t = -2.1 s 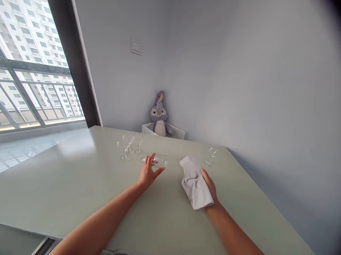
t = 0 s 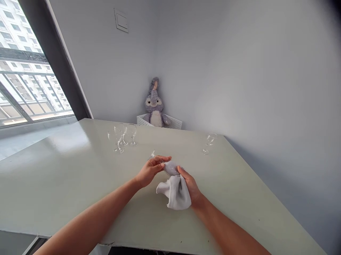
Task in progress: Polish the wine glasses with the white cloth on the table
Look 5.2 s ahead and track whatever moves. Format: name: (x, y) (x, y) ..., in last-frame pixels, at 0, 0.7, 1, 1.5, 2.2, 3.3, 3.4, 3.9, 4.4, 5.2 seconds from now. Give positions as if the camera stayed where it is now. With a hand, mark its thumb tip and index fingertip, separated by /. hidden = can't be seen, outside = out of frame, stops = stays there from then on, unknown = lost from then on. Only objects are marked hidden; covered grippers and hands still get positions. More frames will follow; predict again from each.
white cloth: (175, 188) (170, 191) (170, 193) (170, 191) (169, 180) (180, 176) (180, 180) (185, 167) (187, 167) (170, 189)
clear wine glass: (164, 164) (162, 163) (163, 164) (164, 163) (162, 161) (169, 167) (168, 170) (174, 173) (180, 168) (166, 167)
left hand: (164, 163)/(168, 159) (163, 160)/(168, 160) (166, 162)/(169, 167) (164, 161)/(170, 161) (162, 159)/(166, 160) (169, 169)/(171, 166) (169, 172)/(171, 168) (164, 164)/(169, 160) (181, 186)/(174, 180) (171, 169)/(167, 158)
right hand: (178, 166)/(173, 173) (175, 168)/(170, 172) (174, 170)/(168, 170) (171, 173)/(167, 173) (173, 180)/(164, 171) (184, 159)/(175, 164) (185, 159)/(173, 165) (187, 161)/(183, 158) (195, 159)/(183, 157) (167, 175)/(166, 181)

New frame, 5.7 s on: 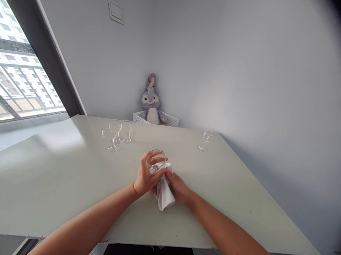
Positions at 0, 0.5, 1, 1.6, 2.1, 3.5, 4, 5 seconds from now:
white cloth: (165, 191) (167, 192) (167, 192) (167, 192) (167, 192) (167, 192) (167, 192) (165, 177)
clear wine glass: (157, 165) (164, 173) (198, 146) (196, 140) stops
left hand: (164, 169)/(152, 154) (170, 178)/(160, 160) (163, 163)/(160, 153) (161, 166)/(160, 155) (146, 153)/(143, 145) (122, 141)/(112, 140) (122, 141)/(115, 139) unknown
right hand: (168, 167)/(156, 177) (165, 176)/(163, 169) (189, 151)/(188, 150) (192, 144)/(191, 145) (188, 153)/(185, 152) (169, 172)/(171, 172) (168, 167)/(169, 160) (170, 162)/(168, 162)

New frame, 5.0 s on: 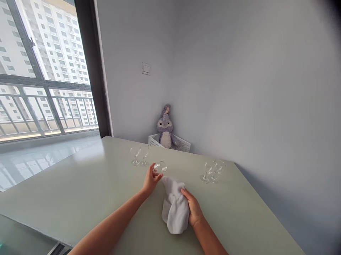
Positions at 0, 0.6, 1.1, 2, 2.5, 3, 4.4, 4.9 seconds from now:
white cloth: (175, 206) (173, 201) (172, 207) (170, 198) (173, 198) (172, 199) (204, 173) (178, 178)
clear wine glass: hidden (165, 180) (171, 187) (167, 184) (171, 183) (170, 185) (175, 185) (177, 187)
right hand: (181, 190)/(179, 190) (173, 194)/(173, 182) (173, 197)/(170, 193) (171, 197)/(171, 189) (179, 191)/(177, 188) (174, 197)/(173, 188) (204, 184)/(194, 176) (179, 185)/(177, 189)

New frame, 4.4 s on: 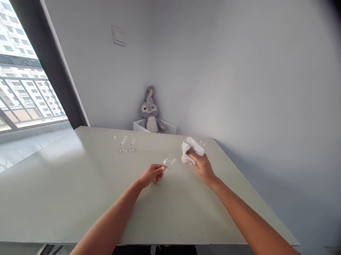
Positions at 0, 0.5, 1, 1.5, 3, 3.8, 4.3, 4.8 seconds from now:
white cloth: (192, 150) (168, 158) (167, 172) (168, 177) (173, 182) stops
clear wine glass: (166, 165) (168, 166) (168, 161) (165, 162) (204, 160) (206, 149) (207, 153) (207, 153)
left hand: (165, 168)/(167, 173) (168, 174)/(166, 175) (165, 168)/(163, 159) (166, 168)/(159, 155) (172, 175)/(173, 168) (171, 178)/(175, 171) (171, 178)/(175, 172) (169, 175)/(173, 168)
right hand: (192, 160)/(183, 155) (170, 165)/(168, 168) (175, 162)/(167, 165) (173, 165)/(167, 170) (187, 159)/(184, 160) (203, 157)/(203, 159) (188, 160)/(187, 159) (182, 158)/(184, 164)

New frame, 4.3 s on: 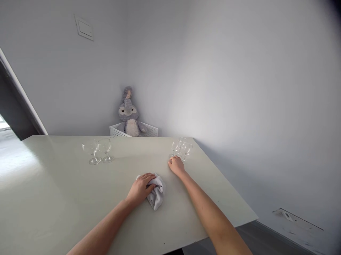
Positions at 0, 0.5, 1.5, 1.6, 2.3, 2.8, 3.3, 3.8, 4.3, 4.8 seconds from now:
white cloth: (155, 191) (155, 191) (150, 187) (150, 190) (158, 179) (148, 191) (149, 184) (151, 188) (153, 185) (152, 182)
clear wine glass: (107, 151) (107, 151) (105, 156) (107, 156) (133, 174) (140, 175) (145, 174) (147, 177) (148, 176) (145, 175)
left hand: (153, 185)/(157, 178) (151, 182)/(154, 174) (113, 151)/(102, 151) (116, 152)/(107, 151) (138, 177)/(134, 164) (144, 182)/(146, 167) (148, 179)/(146, 165) (147, 180)/(145, 175) (143, 179)/(145, 176) (145, 177)/(146, 173)
right hand: (170, 162)/(169, 162) (164, 162)/(166, 167) (156, 174)/(155, 172) (154, 177)/(154, 178) (157, 175)/(156, 170) (143, 189)/(145, 188) (148, 182)/(147, 180) (151, 185)/(150, 183) (155, 181)/(152, 177) (155, 175)/(152, 175)

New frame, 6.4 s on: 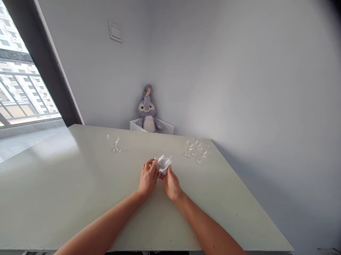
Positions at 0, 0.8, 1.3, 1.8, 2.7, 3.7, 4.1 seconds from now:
white cloth: (164, 167) (168, 169) (162, 167) (159, 172) (162, 175) (161, 193) (161, 193)
clear wine glass: (163, 165) (153, 162) (148, 160) (149, 165) (154, 166) (165, 177) (185, 157)
left hand: (156, 170)/(159, 160) (154, 162)/(151, 154) (150, 162)/(145, 152) (154, 169)/(160, 160) (152, 167)/(162, 161) (163, 178)/(162, 165) (162, 175)/(163, 162)
right hand: (170, 164)/(161, 162) (172, 162)/(168, 166) (167, 169)/(165, 167) (157, 180)/(154, 175) (162, 172)/(164, 177) (158, 178)/(155, 170) (177, 162)/(176, 162)

